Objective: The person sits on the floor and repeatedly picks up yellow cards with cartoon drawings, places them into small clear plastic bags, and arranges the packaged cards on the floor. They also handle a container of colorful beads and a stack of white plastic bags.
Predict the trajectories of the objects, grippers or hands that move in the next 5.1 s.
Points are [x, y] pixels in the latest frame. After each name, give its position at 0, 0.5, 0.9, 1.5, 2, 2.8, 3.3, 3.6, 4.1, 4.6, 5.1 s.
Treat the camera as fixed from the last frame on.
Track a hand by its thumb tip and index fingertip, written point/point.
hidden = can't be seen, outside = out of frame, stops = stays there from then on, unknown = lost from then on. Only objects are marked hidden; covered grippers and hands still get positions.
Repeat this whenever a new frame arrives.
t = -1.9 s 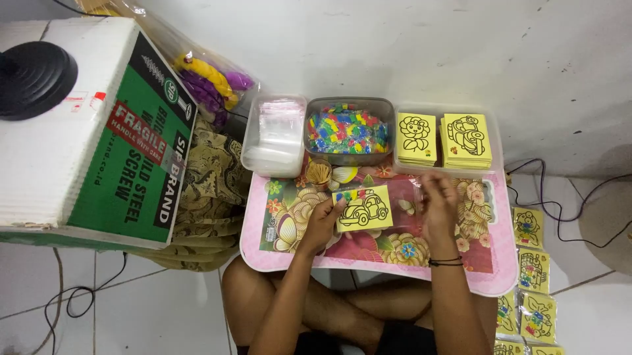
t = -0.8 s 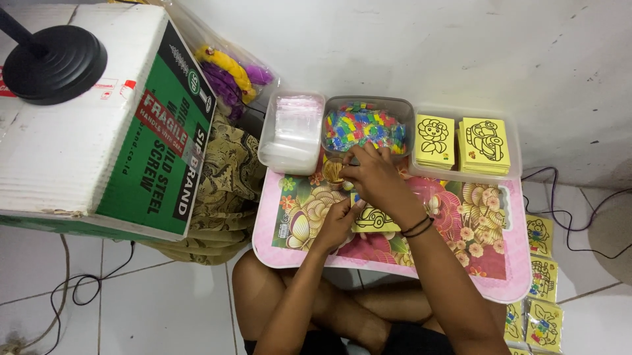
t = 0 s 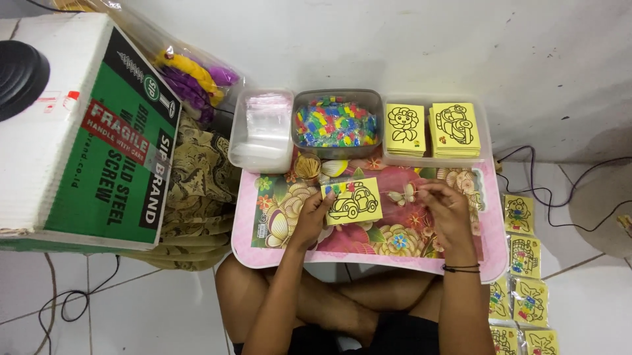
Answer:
yellow car card in clear bag with colorful packet: [353, 201] [352, 201] [351, 203] [351, 199] [350, 199] [373, 217] [363, 219] [369, 218] [366, 219] [368, 213] [367, 207]
wooden toothpick: [407, 192] [376, 201] hidden hidden hidden hidden hidden hidden hidden hidden hidden
left hand: [331, 192]/[336, 204] [332, 193]/[343, 202] [348, 208]/[345, 201] [348, 208]/[343, 199] [347, 209]/[343, 200] [346, 209]/[345, 185] [343, 205]/[333, 174] [346, 203]/[347, 198] [342, 199]/[340, 196] [350, 210]/[353, 199] [347, 204]/[349, 187]
right hand: [419, 192]/[419, 188] [373, 206]/[372, 198] [365, 208]/[365, 201] [421, 190]/[372, 194] [382, 209]/[371, 206] [394, 191]/[419, 169] [378, 203]/[381, 198] [383, 200]/[381, 199] [381, 198]/[381, 199] [388, 193]/[385, 193] [384, 195]/[387, 183]

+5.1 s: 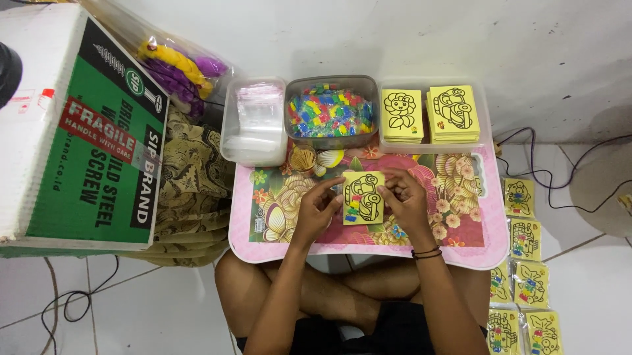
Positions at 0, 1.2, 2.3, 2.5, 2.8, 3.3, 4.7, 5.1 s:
yellow car card in clear bag with colorful packet: [363, 198] [363, 194] [535, 235] [579, 255] [531, 253] [522, 269] [552, 286] hidden
left hand: [342, 197]/[344, 179] [345, 198]/[337, 175] [340, 201]/[339, 184] [341, 201]/[338, 185] [340, 202]/[338, 187] [337, 203]/[335, 189] [347, 201]/[347, 188] [352, 199]/[356, 187]
right hand: [381, 186]/[383, 174] [380, 191]/[379, 181] [567, 242]/[568, 228] [606, 268]/[612, 253] [546, 261]/[555, 251] [542, 269]/[537, 263] [525, 269]/[526, 268] [515, 162]/[518, 169]

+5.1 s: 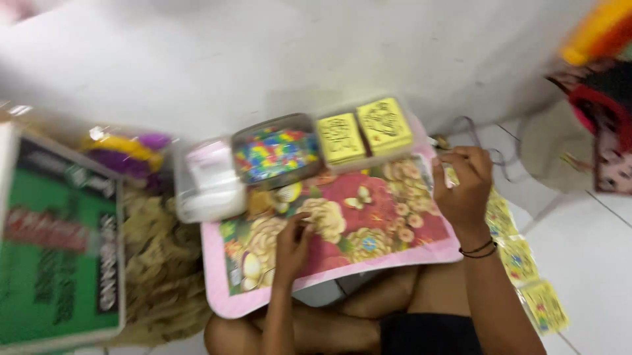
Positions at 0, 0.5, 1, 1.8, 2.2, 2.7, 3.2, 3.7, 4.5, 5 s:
small clear plastic bag: hidden hidden [212, 177] [315, 223] [324, 232] [329, 218] stops
left hand: [311, 227]/[312, 215] [310, 223]/[311, 211] [303, 223]/[306, 216] [285, 218]/[304, 208] [308, 225]/[310, 215] [312, 227]/[312, 216] [317, 229]/[316, 225] stops
right hand: [435, 159]/[439, 164] [229, 175]/[229, 168] [225, 186]/[222, 187] [341, 240]/[330, 238] [345, 236]/[344, 229] [345, 212]/[352, 180] [340, 220]/[342, 191] [351, 206]/[347, 212] [363, 200]/[355, 212] [353, 208]/[338, 218]

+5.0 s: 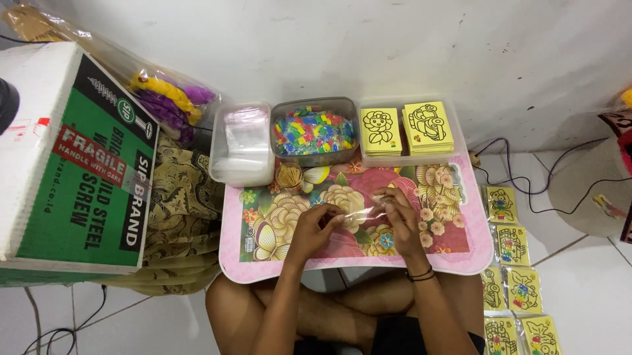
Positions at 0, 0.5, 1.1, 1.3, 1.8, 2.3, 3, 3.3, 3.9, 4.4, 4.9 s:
yellow cartoon vehicle card: [428, 124] [428, 124] [426, 120] [436, 110] [402, 179] [390, 197] [388, 199] [376, 205] [376, 198] [353, 215] [345, 230]
small clear plastic bag: [361, 214] [362, 212] [365, 207] [363, 208] [363, 211] [364, 211] [364, 212] [365, 214] [367, 209] [358, 213] [350, 225]
left hand: [344, 219]/[343, 215] [342, 219]/[341, 215] [344, 217]/[341, 214] [343, 217]/[339, 213] [343, 217]/[340, 214] [343, 219]/[342, 214] [343, 219]/[342, 215] [343, 219]/[341, 214] [344, 220]/[344, 215] [339, 216]/[340, 210] [333, 209]/[338, 204]
right hand: [386, 206]/[366, 213] [413, 158]/[419, 164] [431, 139]/[424, 126] [451, 116]/[438, 114] [420, 197]/[420, 187] [409, 206]/[418, 184] [410, 203]/[416, 183] [396, 204]/[398, 184] [397, 193]/[398, 178] [377, 203]/[369, 195] [365, 225]/[362, 209]

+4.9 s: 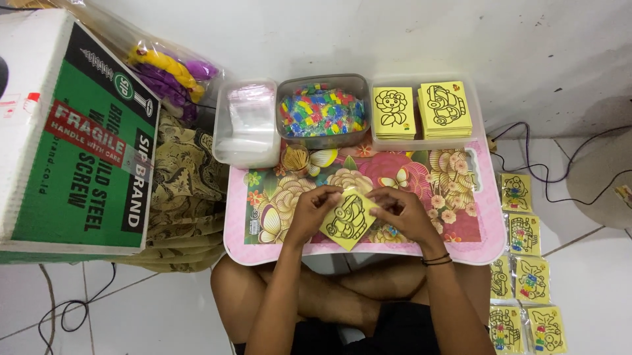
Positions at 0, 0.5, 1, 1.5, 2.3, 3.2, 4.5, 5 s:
yellow cartoon vehicle card: [351, 219] [356, 191] [350, 196] [349, 194] [346, 191] [343, 196] [340, 202] [342, 202]
small clear plastic bag: [355, 214] [366, 187] [361, 193] [359, 191] [355, 189] [354, 194] [351, 202] [353, 202]
small packet of colorful beads: hidden hidden hidden hidden [338, 101] [375, 189] [343, 194] [339, 192]
left hand: [338, 197]/[344, 192] [336, 199]/[340, 197] [331, 193]/[337, 190] [328, 189]/[335, 185] [326, 187]/[334, 182] [325, 187]/[331, 185] [330, 194]/[330, 184] [328, 193]/[331, 183]
right hand: [371, 214]/[369, 197] [387, 193]/[387, 179] [393, 190]/[385, 188] [407, 129]/[406, 125] [341, 99]/[338, 101] [392, 185]/[388, 167] [358, 197]/[358, 194] [351, 191]/[356, 190]

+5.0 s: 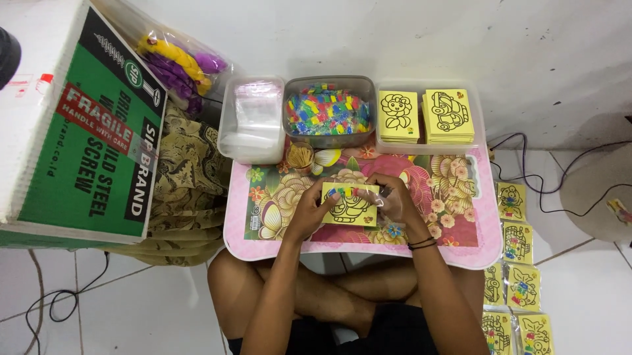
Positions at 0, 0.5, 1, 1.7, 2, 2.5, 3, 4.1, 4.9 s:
yellow cartoon vehicle card: [350, 204] [351, 203] [351, 202] [349, 198] [351, 204] [350, 201] [343, 199] [344, 193] [342, 192]
small clear plastic bag: [360, 204] [359, 203] [359, 202] [361, 197] [356, 204] [358, 201] [355, 198] [354, 193] [353, 192]
small packet of colorful beads: [347, 193] [344, 193] [348, 191] [340, 187] [333, 192] [340, 188] [333, 187] stops
wooden toothpick: hidden hidden hidden hidden hidden [313, 160] [391, 200] [358, 196] hidden
left hand: [337, 194]/[340, 184] [337, 193]/[342, 183] [331, 189]/[339, 182] [333, 190]/[337, 180] [332, 192]/[334, 176] [333, 191]/[339, 181] [324, 187]/[329, 179] [338, 198]/[332, 180] [336, 195]/[330, 178]
right hand: [359, 193]/[364, 193] [356, 198]/[361, 197] [359, 195]/[363, 197] [413, 150]/[410, 136] [319, 165]/[314, 159] [324, 158]/[323, 155] [403, 203]/[405, 196] [360, 200]/[360, 193] [390, 182]/[365, 190]

